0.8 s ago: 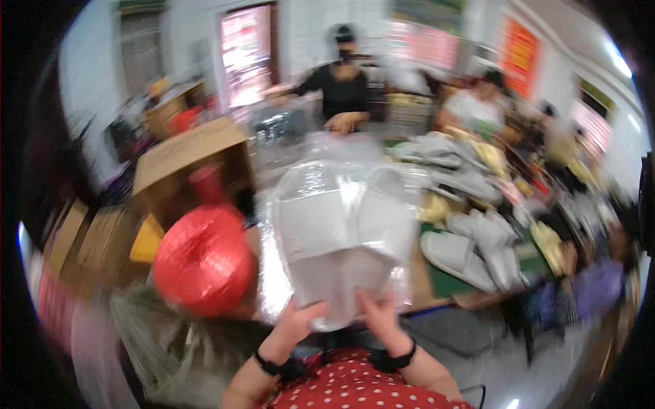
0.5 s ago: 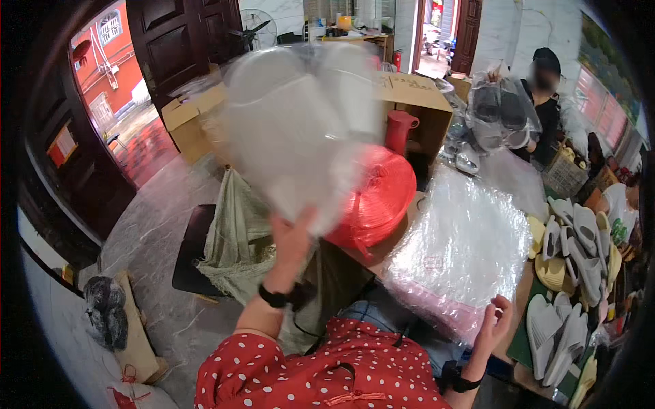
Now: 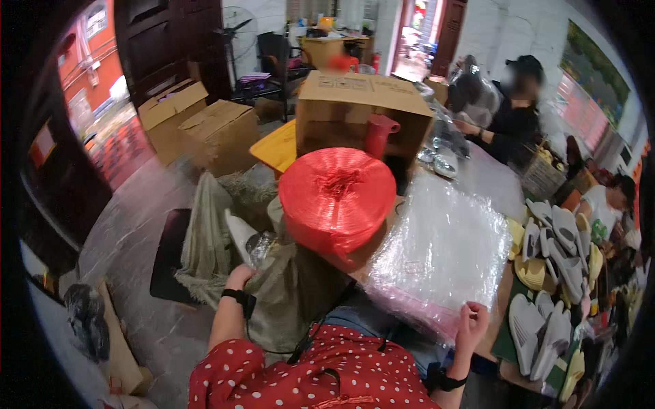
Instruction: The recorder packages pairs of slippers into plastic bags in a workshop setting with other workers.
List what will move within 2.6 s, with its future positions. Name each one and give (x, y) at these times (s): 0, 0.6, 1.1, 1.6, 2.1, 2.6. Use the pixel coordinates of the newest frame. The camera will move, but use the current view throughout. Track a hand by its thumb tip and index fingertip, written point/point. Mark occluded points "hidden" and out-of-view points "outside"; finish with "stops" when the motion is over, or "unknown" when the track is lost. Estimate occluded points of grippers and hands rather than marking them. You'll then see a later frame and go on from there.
pair of light grey slippers: (553, 338) (553, 338) (556, 358) (574, 324) (464, 278) (500, 303)
left hand: (258, 273)/(251, 273) (417, 296)/(437, 269) (426, 308)/(439, 280) (425, 308)/(438, 279) (420, 307)/(435, 289) (428, 309)/(441, 282)
right hand: (464, 307)/(467, 305) (524, 334)/(532, 333) (555, 360)/(562, 366) (570, 338)/(572, 339) (447, 274)/(460, 273) (503, 299)/(504, 308)

